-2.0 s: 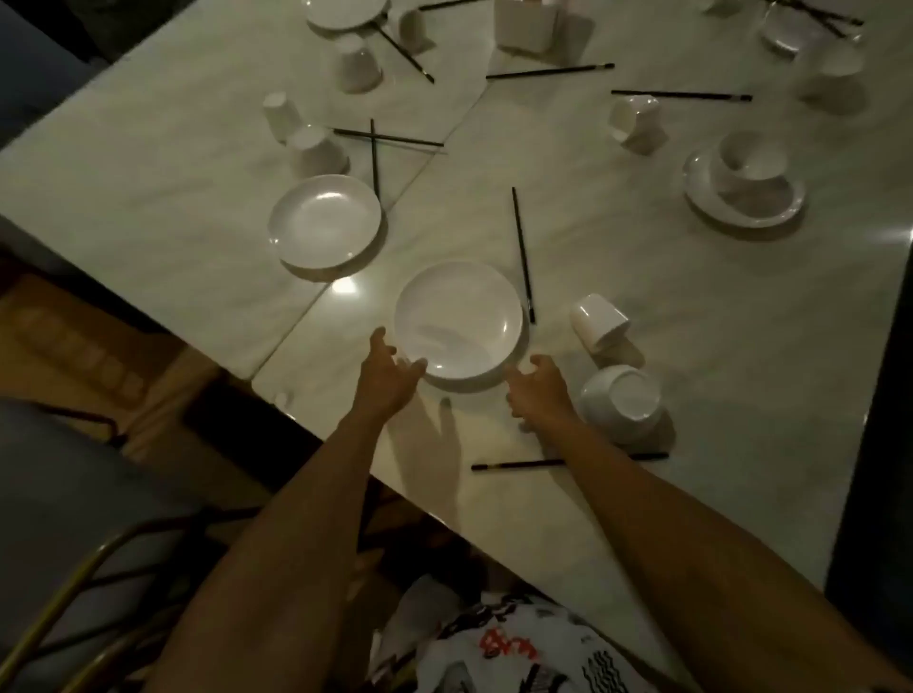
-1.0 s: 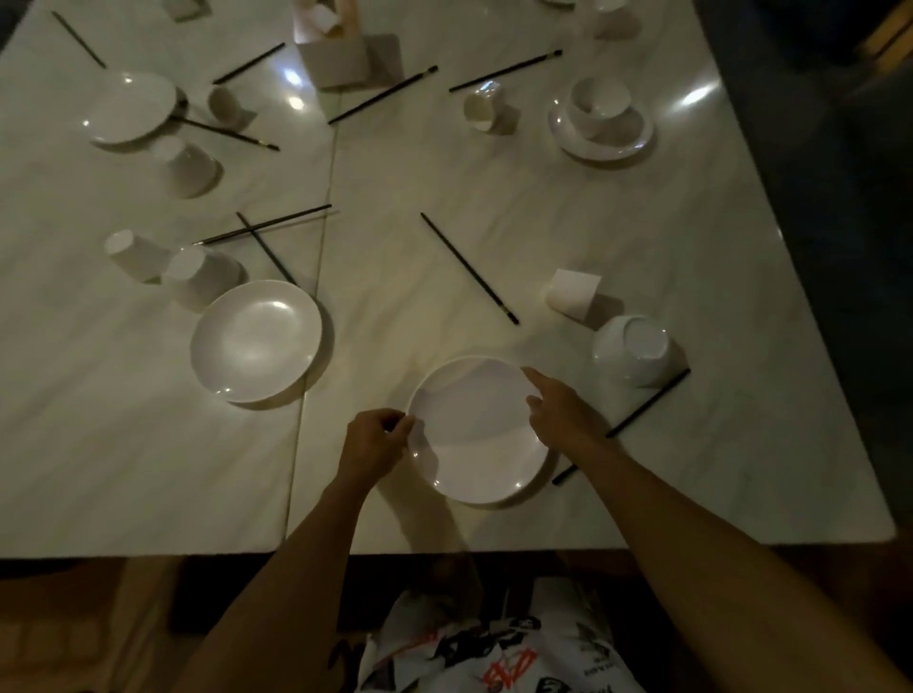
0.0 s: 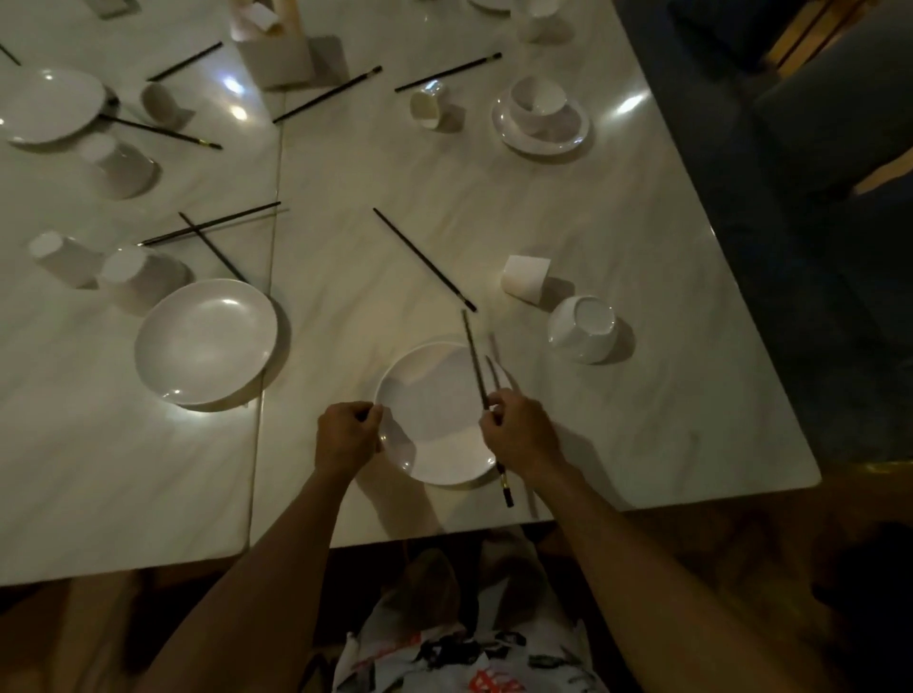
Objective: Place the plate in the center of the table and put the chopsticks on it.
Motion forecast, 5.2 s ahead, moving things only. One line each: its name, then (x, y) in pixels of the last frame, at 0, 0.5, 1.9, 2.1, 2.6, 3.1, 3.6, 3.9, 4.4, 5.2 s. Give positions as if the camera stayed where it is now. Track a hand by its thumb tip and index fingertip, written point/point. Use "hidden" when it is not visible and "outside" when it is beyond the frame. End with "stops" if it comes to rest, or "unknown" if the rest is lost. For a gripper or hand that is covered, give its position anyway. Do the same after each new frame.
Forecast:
white plate: (441, 413) (451, 401) (449, 387) stops
black chopstick: (486, 407) (463, 398) (454, 386) (454, 386) (454, 386) (441, 391) stops
black chopstick: (425, 260) (425, 260) (467, 360) (463, 362) (456, 376) (444, 383) stops
small white cup: (525, 277) (525, 277) (525, 277) (525, 277) (525, 277) (525, 277) (525, 277) (525, 277) (526, 276) (524, 308)
left hand: (379, 406)/(383, 412) (387, 396)/(388, 401) (384, 385)/(386, 388) (390, 377)/(375, 364) (442, 383)/(437, 379) (434, 382)/(438, 380) (435, 379)/(437, 377) (413, 364)/(409, 360) (389, 356)/(384, 355) (391, 356)/(385, 352)
right hand: (489, 411)/(485, 405) (466, 398)/(469, 395) (482, 421)/(480, 437) (478, 424)/(481, 442) (460, 395)/(457, 397) (445, 405)/(443, 404) (446, 411)/(444, 413) (489, 372)/(497, 366) (528, 303)/(553, 257) (514, 337)/(519, 288)

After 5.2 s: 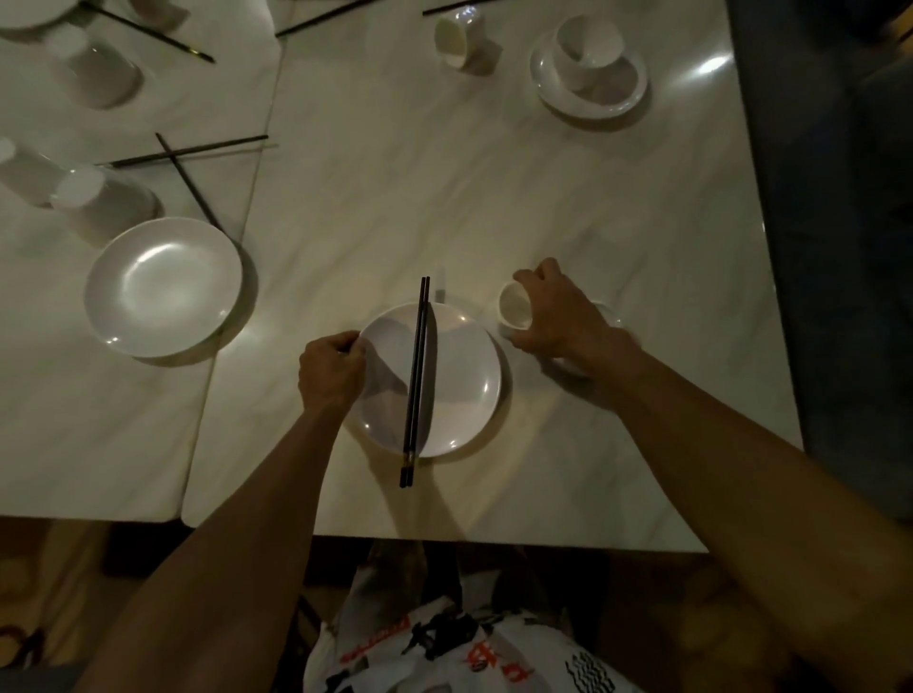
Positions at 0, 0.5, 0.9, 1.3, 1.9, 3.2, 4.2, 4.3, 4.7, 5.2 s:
white bowl: (588, 343) (588, 343) (563, 357) (513, 367) (319, 311) (332, 292) (347, 291) stops
left hand: (360, 336)/(357, 330) (359, 334)/(359, 329) (366, 340)/(358, 327) (434, 361)/(401, 297) (362, 353)/(292, 272) (359, 333)/(320, 267) (369, 336)/(311, 255) (373, 339)/(290, 257) (367, 330)/(319, 279) (288, 336)/(213, 271)
right hand: (500, 338)/(516, 280) (530, 355)/(591, 274) (532, 371)/(588, 325) (558, 342)/(518, 344) (406, 312)/(380, 334) (495, 383)/(495, 373) (500, 383)/(502, 374) (501, 379)/(506, 367) (504, 379)/(500, 359) (376, 311)/(378, 294)

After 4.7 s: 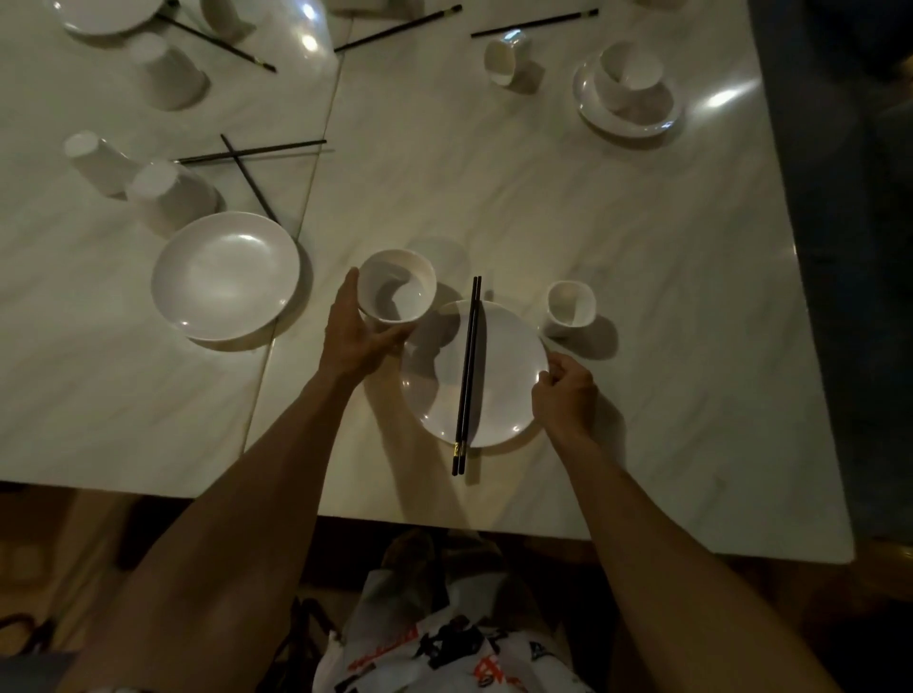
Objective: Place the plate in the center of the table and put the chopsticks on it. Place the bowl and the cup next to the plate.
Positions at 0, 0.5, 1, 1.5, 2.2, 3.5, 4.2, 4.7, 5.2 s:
white plate: (225, 276) (225, 276) (225, 276) (226, 274) (63, 322) (26, 327) stops
white bowl: (170, 196) (170, 196) (170, 196) (170, 196) (170, 196) (76, 264) outside outside outside
left hand: (424, 321)/(378, 272) (353, 322)/(287, 258) (115, 321)/(69, 273) (95, 356)/(66, 315) outside outside outside outside outside
right hand: (547, 377)/(543, 358) (440, 301)/(441, 286) (261, 283)/(289, 261) (252, 314)/(292, 290) (118, 327)/(108, 286) (69, 228)/(55, 248) (77, 307)/(95, 290) (86, 331)/(93, 312) (77, 299)/(117, 292)

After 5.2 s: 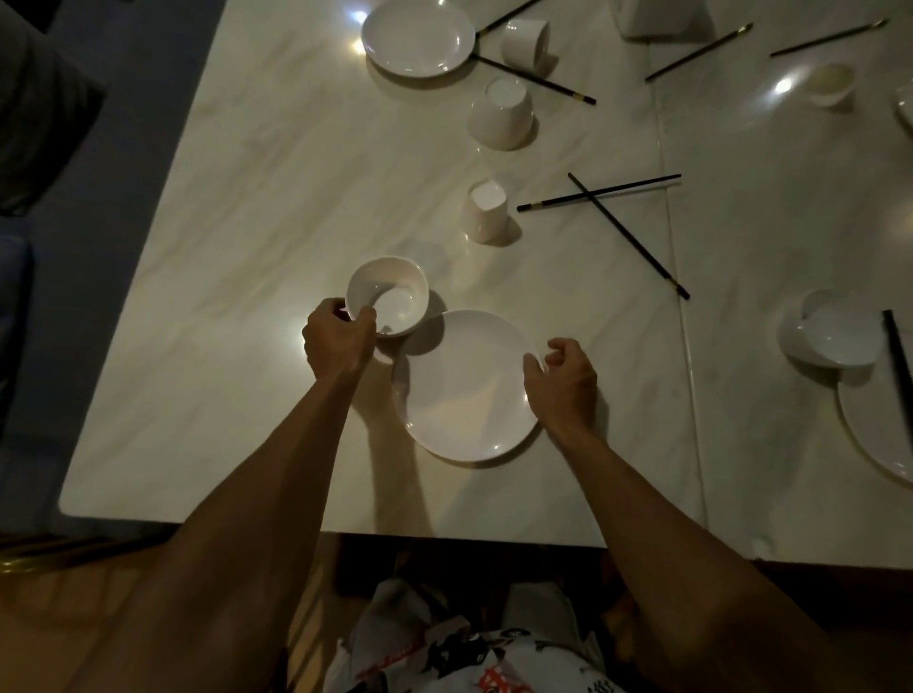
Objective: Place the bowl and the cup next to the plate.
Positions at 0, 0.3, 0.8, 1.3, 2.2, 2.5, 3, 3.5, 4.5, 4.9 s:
small white cup: (485, 212) (485, 212) (478, 230) (549, 296) (546, 305) stops
black chopstick: (599, 191) (599, 191) (599, 191) (599, 191) (599, 191) (599, 191) (599, 191) (624, 184) (459, 376) (455, 380)
black chopstick: (628, 236) (628, 236) (628, 236) (628, 236) (628, 236) (628, 236) (628, 236) (617, 217) (481, 380) (468, 380)
left hand: (369, 308)/(354, 307) (351, 286)/(356, 279) (360, 289)/(345, 273) (433, 322)/(365, 266) (427, 331)/(369, 272) (429, 329)/(363, 270) (504, 231)/(490, 202) (588, 196)/(574, 194) (465, 395)/(463, 396) (456, 389)/(456, 385)
right hand: (527, 356)/(546, 345) (477, 250)/(490, 188) (471, 254)/(491, 197) (519, 304)/(566, 272) (514, 317)/(568, 282) (504, 319)/(570, 278) (629, 237)/(640, 230) (634, 238)/(634, 238) (482, 383)/(481, 382) (462, 382)/(472, 367)

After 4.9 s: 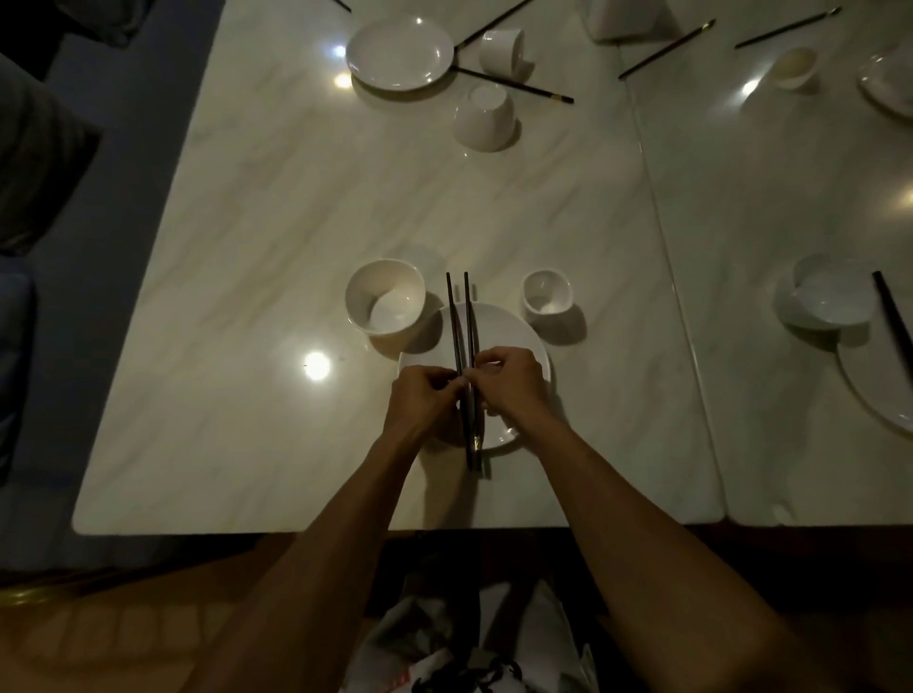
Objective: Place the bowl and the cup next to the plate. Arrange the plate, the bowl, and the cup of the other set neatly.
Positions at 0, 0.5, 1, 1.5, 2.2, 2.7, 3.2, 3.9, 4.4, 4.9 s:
black chopstick: (459, 370) (467, 367) (467, 372) (468, 365) (468, 364) (485, 370) stops
left hand: (462, 379)/(461, 376) (465, 351)/(461, 329) (486, 443)/(469, 379) (477, 465)/(479, 412) (476, 469)/(476, 412) (397, 407)/(364, 339) (224, 377)/(180, 316) (134, 282)/(120, 213) (218, 245)/(233, 196) (249, 218)/(274, 171)
right hand: (467, 371)/(476, 357) (472, 345)/(462, 322) (469, 280)/(466, 265) (472, 287)/(466, 276) (467, 284)/(463, 260) (458, 309)/(475, 260) (365, 339)/(385, 277) (255, 300)/(300, 254) (278, 254)/(328, 229) (281, 225)/(339, 210)

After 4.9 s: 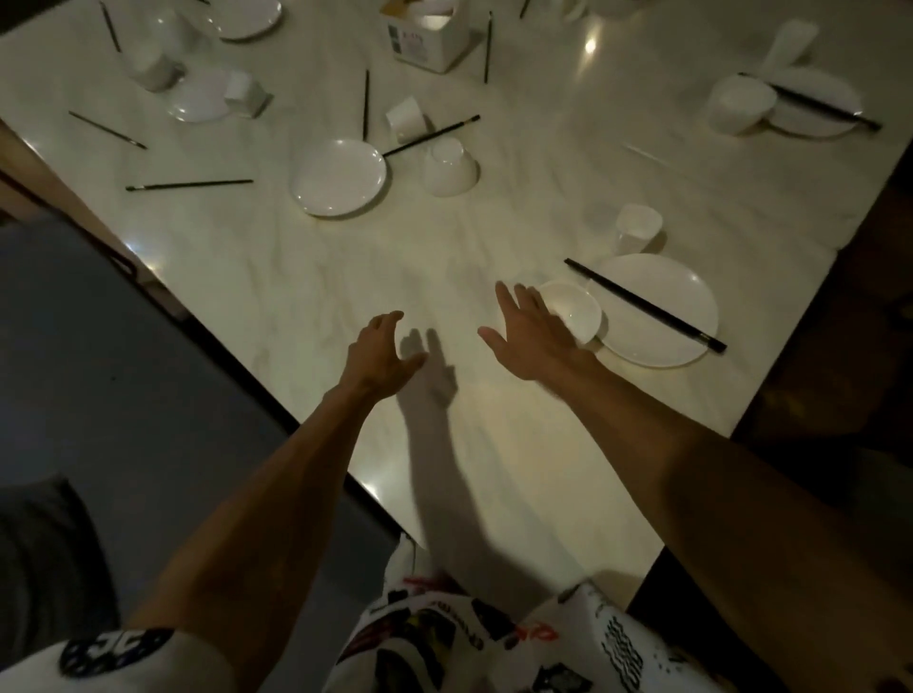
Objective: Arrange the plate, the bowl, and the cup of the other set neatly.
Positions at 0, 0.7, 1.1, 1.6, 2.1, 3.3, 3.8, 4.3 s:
white plate: (340, 177) (340, 177) (340, 177) (336, 176) (310, 207) (287, 238) stops
white bowl: (449, 167) (449, 167) (449, 167) (449, 167) (449, 167) (444, 164) (415, 182) (276, 127)
left hand: (427, 353)/(398, 310) (331, 262)/(323, 230) (293, 218)/(285, 185) (298, 156)/(302, 148) (268, 190)/(268, 194) (276, 190)/(287, 196) (277, 192)/(285, 186) (264, 154)/(255, 88)
right hand: (483, 324)/(502, 280) (388, 262)/(420, 238) (349, 225)/(381, 204) (359, 180)/(395, 176) (339, 220)/(354, 209) (399, 170)/(448, 138) (374, 184)/(425, 164) (274, 94)/(267, 124)

